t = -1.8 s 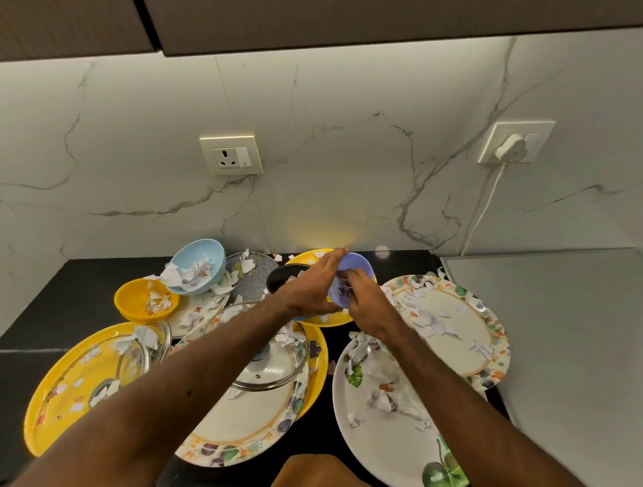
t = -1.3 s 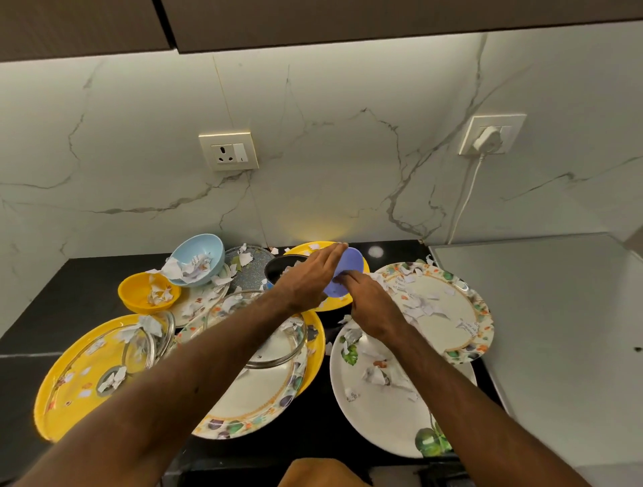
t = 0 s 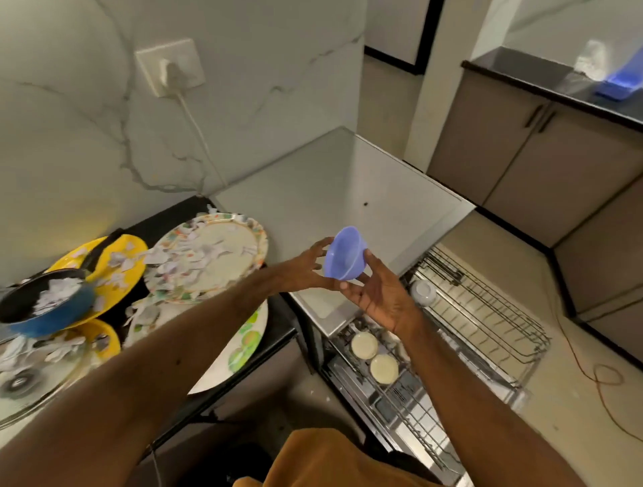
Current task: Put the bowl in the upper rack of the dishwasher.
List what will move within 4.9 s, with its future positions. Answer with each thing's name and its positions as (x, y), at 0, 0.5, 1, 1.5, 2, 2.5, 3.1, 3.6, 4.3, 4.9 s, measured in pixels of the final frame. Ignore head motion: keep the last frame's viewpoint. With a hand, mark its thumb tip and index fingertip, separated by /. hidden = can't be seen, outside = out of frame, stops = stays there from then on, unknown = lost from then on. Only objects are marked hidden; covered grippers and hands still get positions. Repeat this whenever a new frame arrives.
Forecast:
small purple bowl: (346, 254) (448, 286) (450, 307) (441, 309) (452, 305) (447, 307) (447, 307) hidden hidden hidden
left hand: (339, 291)/(334, 246) (369, 280)/(397, 260) (375, 270)/(415, 244) (380, 269)/(416, 245) (372, 272)/(414, 245) (357, 287)/(369, 244) (165, 332)/(138, 286) outside outside outside
right hand: (362, 254)/(351, 254) (448, 288)/(460, 283) (444, 316)/(464, 298) (441, 320)/(452, 295) (452, 315)/(462, 299) (382, 261)/(391, 251) (173, 312)/(172, 285) (40, 386)/(30, 352) outside outside

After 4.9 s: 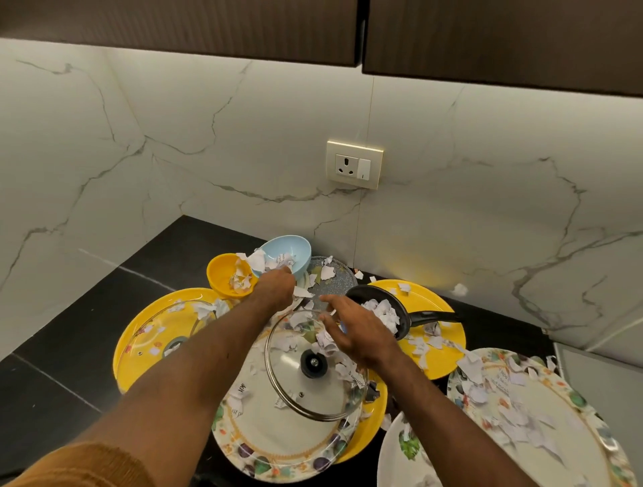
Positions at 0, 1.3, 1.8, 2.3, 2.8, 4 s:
light blue bowl: (283, 257) (396, 336) (465, 359) (444, 345) (450, 343) outside
left hand: (285, 293)/(286, 283) (351, 302)/(384, 321) (440, 321)/(441, 333) (426, 329)/(426, 313) (427, 323)/(432, 306) outside
right hand: (322, 314)/(321, 294) (447, 345)/(434, 337) (420, 353)/(417, 336) (444, 370)/(446, 357) (492, 394)/(476, 394) outside

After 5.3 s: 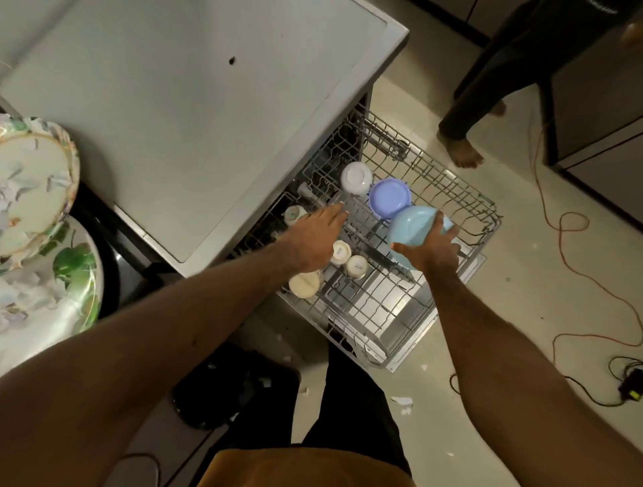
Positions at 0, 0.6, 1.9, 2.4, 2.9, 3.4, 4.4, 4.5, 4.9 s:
left hand: (325, 248)/(342, 209) (329, 248)/(348, 206) outside outside outside outside outside outside outside
right hand: (391, 249)/(439, 215) (397, 252)/(439, 218) outside outside outside outside outside outside outside

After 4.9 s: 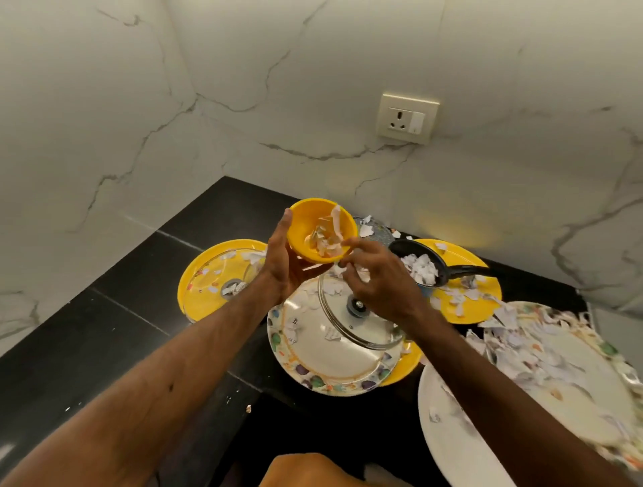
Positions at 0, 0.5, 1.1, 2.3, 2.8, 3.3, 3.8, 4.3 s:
yellow bowl: (320, 230) (361, 262) (442, 287) (615, 477) outside outside outside outside
left hand: (296, 214)/(312, 231) (347, 245)/(347, 239) (427, 271)/(436, 253) (620, 449)/(592, 441) outside outside outside outside
right hand: (350, 262)/(343, 262) (375, 265)/(373, 256) (431, 318)/(435, 312) outside outside outside outside outside

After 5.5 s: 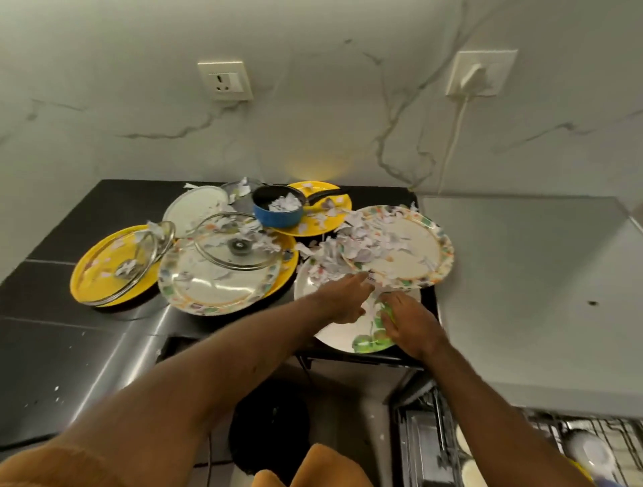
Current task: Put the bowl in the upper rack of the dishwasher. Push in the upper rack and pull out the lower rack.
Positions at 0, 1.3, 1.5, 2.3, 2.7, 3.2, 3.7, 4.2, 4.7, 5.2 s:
upper dishwasher rack: (553, 447) (553, 447) (553, 447) (553, 447) (553, 447) (553, 447) (553, 447) (553, 447) (553, 447) outside
left hand: (360, 311)/(367, 285) (386, 398)/(397, 346) (400, 445)/(415, 390) outside outside outside outside outside outside outside
right hand: (383, 311)/(383, 297) (428, 379)/(442, 347) (462, 446)/(481, 407) outside outside outside outside outside outside outside

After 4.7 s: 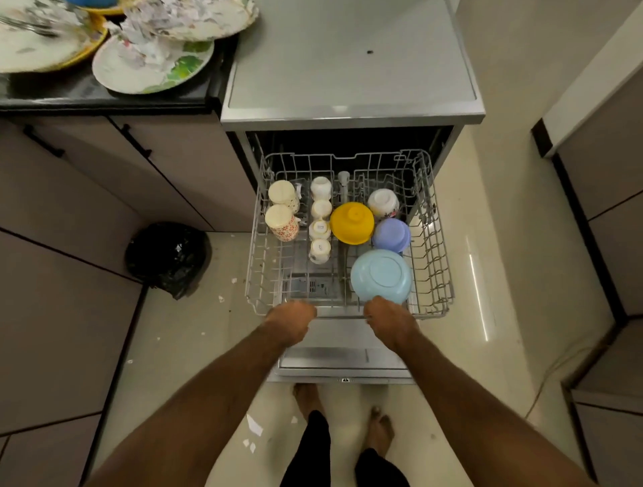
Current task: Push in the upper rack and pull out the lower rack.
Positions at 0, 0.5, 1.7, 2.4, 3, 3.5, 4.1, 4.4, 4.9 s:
upper dishwasher rack: (349, 236) (348, 227) (338, 166) (342, 160) (343, 155) stops
lower dishwasher rack: hidden hidden (347, 203) (347, 203) (343, 204) (343, 222) (342, 238) (343, 243) (345, 252)
left hand: (301, 324)/(309, 314) (306, 302)/(311, 299) (309, 168)/(308, 172) (317, 172)/(318, 173) (330, 229)/(328, 208) (333, 264)/(336, 240) (329, 300)/(337, 271) (329, 312)/(338, 283) (327, 330)/(338, 297)
right hand: (371, 316)/(370, 315) (381, 317)/(377, 306) (367, 180)/(364, 173) (340, 215)/(342, 203) (354, 221)/(350, 200) (357, 259)/(351, 241) (359, 293)/(352, 269) (358, 308)/(352, 281) (358, 324)/(353, 295)

